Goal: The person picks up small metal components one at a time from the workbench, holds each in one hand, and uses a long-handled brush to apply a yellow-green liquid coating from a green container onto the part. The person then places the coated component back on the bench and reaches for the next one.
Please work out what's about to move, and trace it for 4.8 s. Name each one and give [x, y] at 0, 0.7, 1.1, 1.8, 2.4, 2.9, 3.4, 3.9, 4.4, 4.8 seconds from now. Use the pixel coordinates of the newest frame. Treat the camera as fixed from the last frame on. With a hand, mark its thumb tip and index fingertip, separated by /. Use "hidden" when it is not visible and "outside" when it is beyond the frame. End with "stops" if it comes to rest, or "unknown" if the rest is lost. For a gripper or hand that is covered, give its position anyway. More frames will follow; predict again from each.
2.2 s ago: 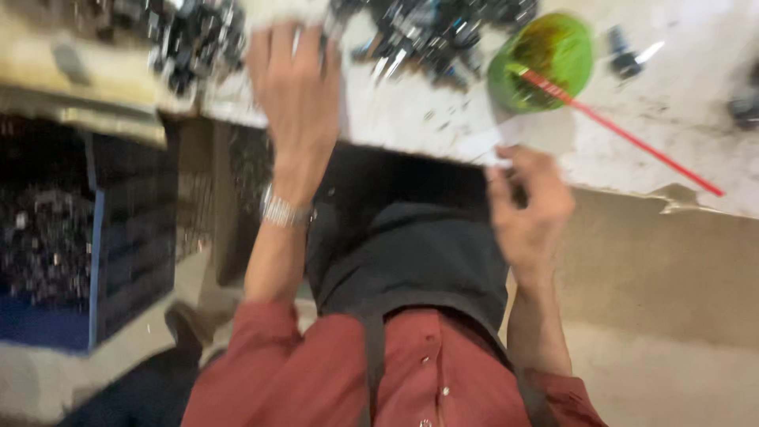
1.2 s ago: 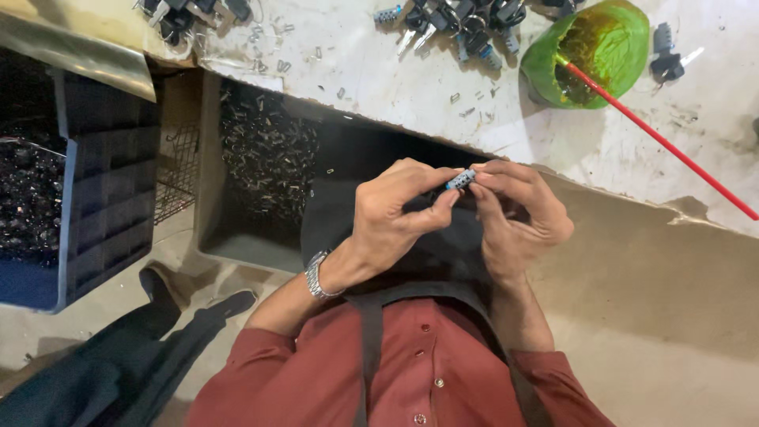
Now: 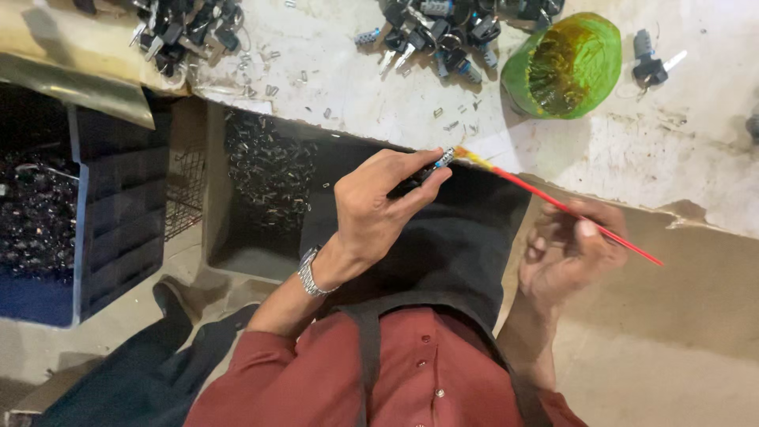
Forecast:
red long-handled brush: [560, 205] [627, 147] [630, 144] [630, 144] [630, 144] [647, 142] [566, 205] [618, 149] [621, 142] [621, 142]
lock cylinder with black key: [372, 37] [372, 37] [344, 95] [434, 156] [469, 186] [454, 169] [449, 160] hidden hidden hidden
lock cylinder with black key: hidden hidden hidden hidden hidden hidden hidden hidden [355, 72] [429, 164]
left hand: [443, 179]/[434, 149] [358, 154]/[351, 136] [343, 115]/[330, 99] [434, 173]/[437, 140] [456, 200]/[458, 178] [445, 186]/[448, 154] [448, 179]/[439, 148] [350, 177]/[338, 142] [360, 84]/[356, 53] [433, 177]/[421, 152]
right hand: [590, 224]/[580, 212] [588, 162]/[600, 149] [467, 173]/[485, 145] [498, 154]/[502, 145] [478, 196]/[491, 192] [673, 157]/[634, 148] [598, 232]/[579, 216] [579, 151]/[587, 143] [454, 174]/[481, 128] [472, 173]/[487, 146]

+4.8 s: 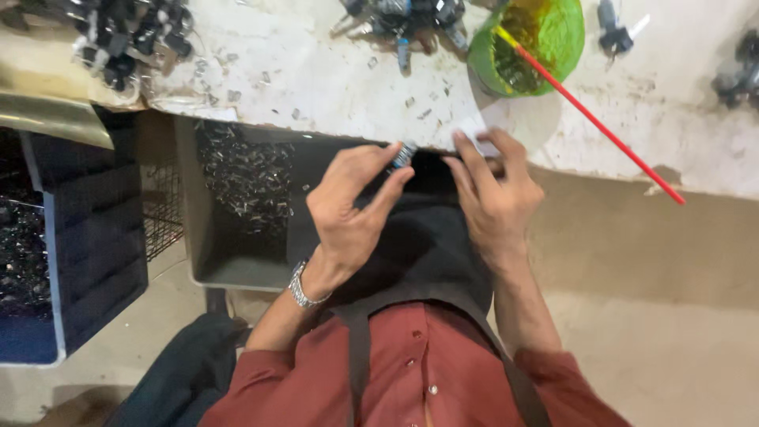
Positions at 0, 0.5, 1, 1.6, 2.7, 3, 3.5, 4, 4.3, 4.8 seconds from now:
red long-handled brush: [589, 115] [589, 115] [589, 115] [540, 185] [592, 116] [592, 116] [592, 116] [609, 122] [552, 158] [615, 132]
lock cylinder with black key: [402, 157] [443, 184] [436, 184] [414, 155] hidden hidden hidden hidden hidden hidden
lock cylinder with black key: hidden hidden hidden hidden [358, 99] [421, 168] [440, 180] [424, 148] [423, 144] [353, 156]
left hand: [408, 170]/[393, 145] [440, 198]/[431, 174] [433, 197]/[423, 176] [414, 170]/[400, 148] [364, 107]/[356, 108] [426, 185]/[420, 163] [420, 189]/[419, 170] [417, 169]/[412, 136] [427, 156]/[416, 126] [361, 163]/[345, 137]
right hand: [447, 160]/[459, 132] [458, 178]/[464, 172] [491, 157]/[502, 167] [580, 202]/[559, 190] [448, 166]/[447, 153] [451, 184]/[456, 176] [449, 187]/[459, 184] [634, 132]/[602, 123] [606, 180]/[580, 167] [651, 161]/[633, 141]

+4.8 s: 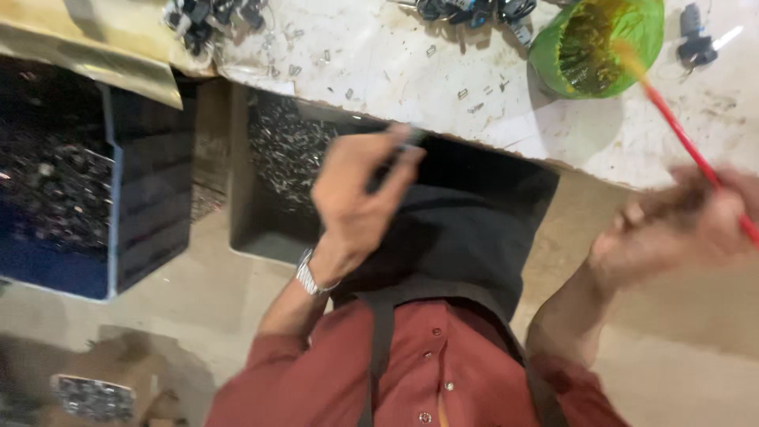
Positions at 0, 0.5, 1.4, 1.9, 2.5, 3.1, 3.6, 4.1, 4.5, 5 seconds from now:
red long-handled brush: [690, 147] [673, 117] stops
lock cylinder with black key: hidden outside [407, 116] [437, 132] [482, 153] [474, 137] [475, 129] [454, 113] [492, 161] [506, 167]
left hand: [409, 151]/[399, 122] [431, 33]/outside [410, 130]/[416, 98] [425, 131]/[456, 126] [488, 162]/[493, 135] [482, 162]/[483, 129] [488, 140]/[492, 141] [466, 120]/[469, 74] [487, 171]/[492, 145] [503, 175]/[516, 156]
right hand: [726, 185]/[707, 161] [468, 157]/[493, 105] [509, 156]/[511, 150] [510, 136]/[518, 126] [511, 145]/[516, 139] [497, 134]/[498, 121] [495, 148]/[503, 138] [520, 172]/[532, 166] [509, 169]/[521, 159] [509, 176]/[522, 170]

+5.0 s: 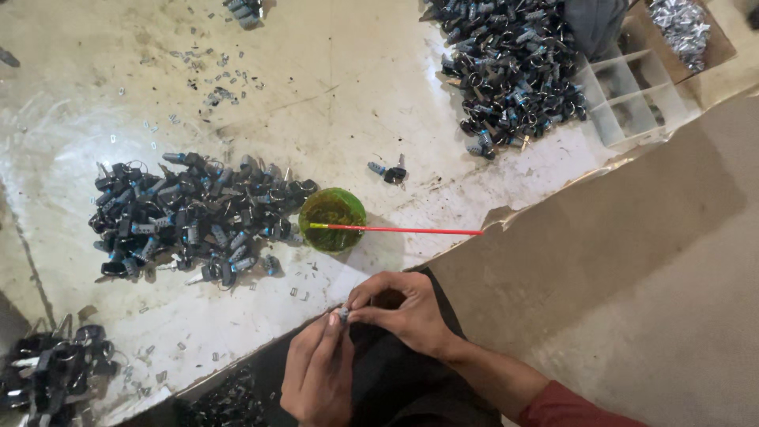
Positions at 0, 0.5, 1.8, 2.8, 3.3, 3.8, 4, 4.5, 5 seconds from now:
red long-handled brush: [397, 230] [396, 213] [416, 265] [432, 243] [393, 235] [386, 234] stops
lock cylinder with black key: [343, 316] [308, 330] [304, 311] [315, 310] hidden hidden hidden hidden hidden
lock cylinder with black key: [241, 264] [241, 264] [241, 264] [241, 264] [241, 264] [215, 336] [271, 325] [281, 318] [336, 312]
left hand: [344, 323]/[333, 311] [314, 342]/[294, 326] [315, 316]/[288, 307] [326, 319]/[299, 308] [269, 354]/[258, 338] [237, 327]/[206, 335] [277, 333]/[254, 316] [293, 329]/[268, 316] [338, 331]/[316, 319]
right hand: [356, 316]/[360, 305] [397, 229]/[400, 206] [456, 260]/[443, 253] [475, 238]/[458, 233] [378, 242]/[379, 235] [321, 312]/[306, 281] [324, 306]/[310, 279] [325, 294]/[317, 279] [348, 304]/[350, 298]

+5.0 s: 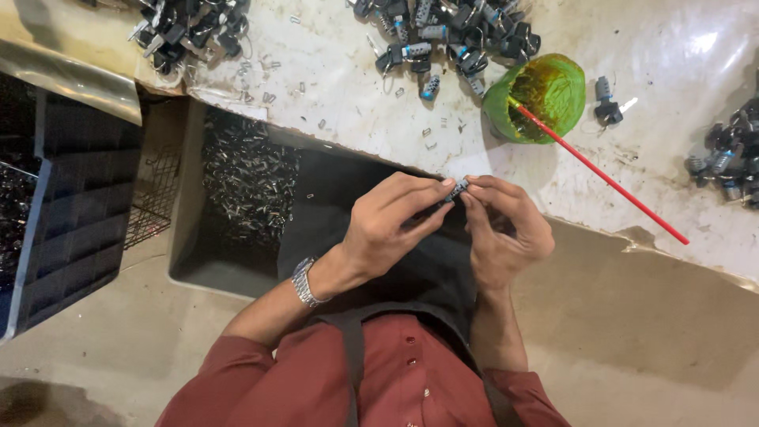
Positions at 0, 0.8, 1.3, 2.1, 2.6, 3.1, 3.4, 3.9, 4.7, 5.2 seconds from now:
red long-handled brush: [598, 171] [610, 175] [561, 206] [608, 178] [616, 190] [616, 190] [616, 190] [616, 190] [616, 190] [558, 163]
lock cylinder with black key: [457, 189] [444, 174] [446, 161] hidden hidden hidden hidden hidden hidden hidden
small blue-grey lock cylinder: [429, 88] [429, 88] [429, 88] [429, 88] [396, 94] hidden hidden hidden hidden hidden
lock cylinder with black key: [412, 51] [412, 51] [412, 51] [412, 51] [412, 51] [412, 51] [412, 51] [343, 97] [455, 167] [420, 160]
left hand: [446, 206]/[448, 181] [438, 190]/[439, 163] [439, 177]/[438, 146] [334, 165]/[332, 137] [403, 101]/[390, 81] outside [390, 60]/[385, 37] [353, 109]/[343, 83] [439, 199]/[446, 175] [423, 177]/[425, 140]
right hand: [467, 192]/[477, 189] [607, 176]/[585, 164] [592, 224]/[567, 213] [600, 178]/[590, 167] [422, 183]/[440, 139] [447, 193]/[459, 190] [456, 185]/[461, 178] [430, 186]/[434, 165] [461, 157]/[463, 147] [568, 108]/[556, 107]

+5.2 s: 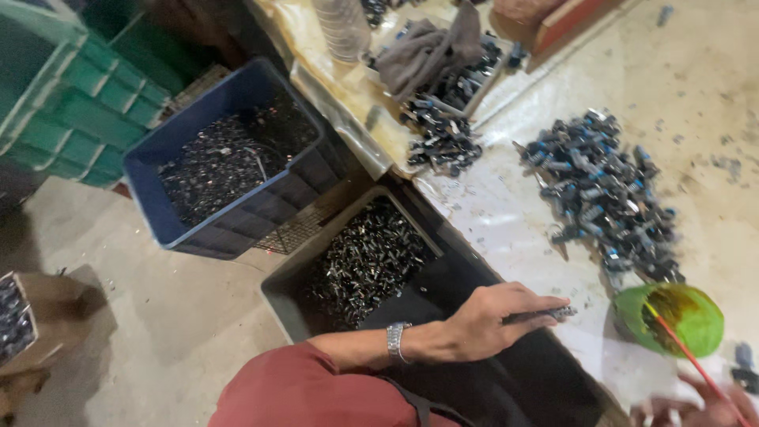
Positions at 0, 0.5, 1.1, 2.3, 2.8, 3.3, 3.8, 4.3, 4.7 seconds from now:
red long-handled brush: [695, 363] [677, 412] [669, 422] outside outside outside outside outside outside
lock cylinder with black key: [557, 313] [558, 312] [574, 330] hidden hidden hidden hidden hidden hidden
lock cylinder with black key: hidden hidden hidden [546, 262] [565, 369] [560, 377] [559, 347] [571, 332] [571, 333]
left hand: [550, 330]/[566, 304] [555, 325]/[559, 300] [566, 342]/[576, 316] [537, 270]/[553, 260] [550, 366]/[565, 376] [551, 380]/[567, 368] [548, 345]/[560, 351] [559, 336]/[575, 331] [555, 336]/[571, 332]
right hand: [711, 365]/[696, 359] outside outside [553, 352]/[564, 342] [574, 379]/[586, 381] [567, 391]/[585, 398] outside outside outside

